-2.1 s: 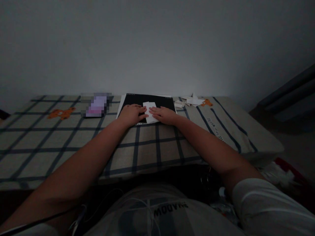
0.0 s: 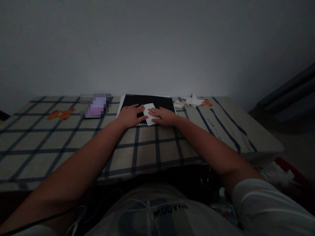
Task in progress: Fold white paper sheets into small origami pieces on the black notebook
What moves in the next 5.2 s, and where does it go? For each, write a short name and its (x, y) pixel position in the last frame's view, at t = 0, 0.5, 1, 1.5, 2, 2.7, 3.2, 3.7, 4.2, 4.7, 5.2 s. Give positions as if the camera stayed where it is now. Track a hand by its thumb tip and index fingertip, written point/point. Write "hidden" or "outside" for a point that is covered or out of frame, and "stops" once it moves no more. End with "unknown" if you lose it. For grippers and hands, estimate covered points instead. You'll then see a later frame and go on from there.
white paper sheet: (150, 113) (150, 114) (150, 114) (149, 114) (150, 114) (149, 114) (149, 114) (150, 114) (149, 114) (150, 109) (148, 107)
left hand: (147, 116)/(146, 108) (147, 116)/(146, 107) (149, 119)/(146, 112) (144, 109)/(144, 110) (146, 116)/(144, 110) (147, 113)/(144, 112) (146, 116)/(144, 112) (144, 112)/(144, 112) (146, 116)/(144, 111) (144, 111)/(141, 113) (147, 116)/(149, 115)

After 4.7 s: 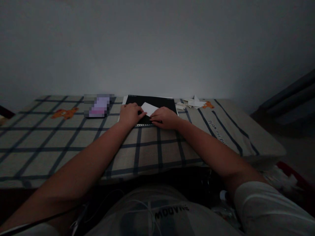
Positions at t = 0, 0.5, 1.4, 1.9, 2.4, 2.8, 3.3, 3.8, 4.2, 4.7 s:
left hand: (146, 112)/(142, 113) (148, 117)/(150, 116) (150, 117)/(152, 114) (150, 117)/(153, 114) (151, 117)/(152, 114) (150, 117)/(151, 114) (151, 118)/(152, 114) (148, 114)/(145, 115) (150, 117)/(151, 115) (152, 119)/(155, 117)
right hand: (153, 123)/(149, 122) (156, 117)/(152, 116) (158, 115)/(156, 114) (159, 114)/(156, 114) (161, 113)/(160, 115) (162, 113)/(162, 116) (159, 114)/(156, 113) (159, 113)/(160, 113) (160, 113)/(160, 112) (158, 114)/(156, 113)

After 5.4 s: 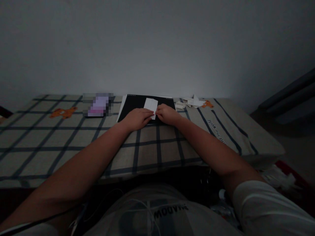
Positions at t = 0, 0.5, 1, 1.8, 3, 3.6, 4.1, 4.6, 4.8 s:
white paper sheet: (150, 108) (150, 109) (149, 109) (152, 111) (153, 114) stops
right hand: (157, 115)/(156, 117) (156, 118)/(155, 120) (156, 117)/(155, 119) (154, 121)/(153, 115) (154, 120)/(151, 110) (154, 121)/(150, 111) (154, 119)/(152, 115) (156, 119)/(154, 120) (157, 120)/(158, 122)

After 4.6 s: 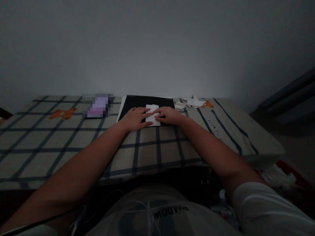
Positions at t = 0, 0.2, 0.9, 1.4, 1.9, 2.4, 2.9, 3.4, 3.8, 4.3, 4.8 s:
left hand: (152, 123)/(154, 114) (152, 123)/(153, 114) (152, 123)/(151, 111) (151, 121)/(152, 112) (150, 117)/(151, 112) (151, 118)/(152, 115) (150, 121)/(153, 112) (146, 115)/(144, 115) (143, 116)/(147, 112) (148, 123)/(147, 111) (143, 110)/(144, 111)
right hand: (156, 119)/(154, 121) (157, 121)/(157, 122) (155, 124)/(153, 117) (160, 115)/(156, 115) (165, 109)/(160, 104) (163, 113)/(155, 110) (159, 116)/(152, 113) (158, 115)/(158, 115) (156, 118)/(157, 115) (155, 121)/(155, 112) (158, 113)/(160, 117)

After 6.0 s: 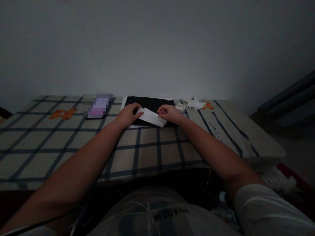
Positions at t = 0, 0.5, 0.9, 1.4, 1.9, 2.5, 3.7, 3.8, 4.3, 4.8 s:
white paper sheet: (152, 117) (150, 106) (149, 116) (150, 121) (148, 121) (149, 121) (150, 121) (150, 121) (151, 121) (152, 117)
left hand: (143, 113)/(142, 110) (140, 100)/(143, 102) (146, 109)/(146, 108) (151, 111)/(149, 113) (148, 107)/(144, 113) (149, 109)/(144, 113) (148, 108)/(145, 111) (148, 108)/(145, 111) (147, 106)/(145, 109) (148, 109)/(146, 109)
right hand: (160, 116)/(157, 114) (158, 108)/(160, 105) (154, 108)/(159, 110) (154, 111)/(157, 113) (153, 111)/(156, 114) (154, 112)/(156, 114) (155, 112)/(156, 113) (155, 112)/(156, 113) (154, 111)/(156, 113) (155, 108)/(158, 110)

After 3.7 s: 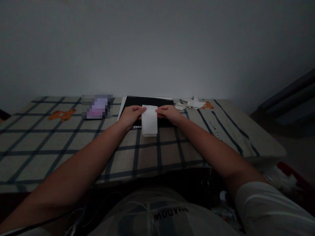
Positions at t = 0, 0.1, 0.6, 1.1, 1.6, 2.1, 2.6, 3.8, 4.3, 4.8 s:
white paper sheet: (150, 121) (150, 121) (151, 121) (152, 117) (149, 113) (151, 110) (150, 109) (151, 106) (149, 104) (150, 102)

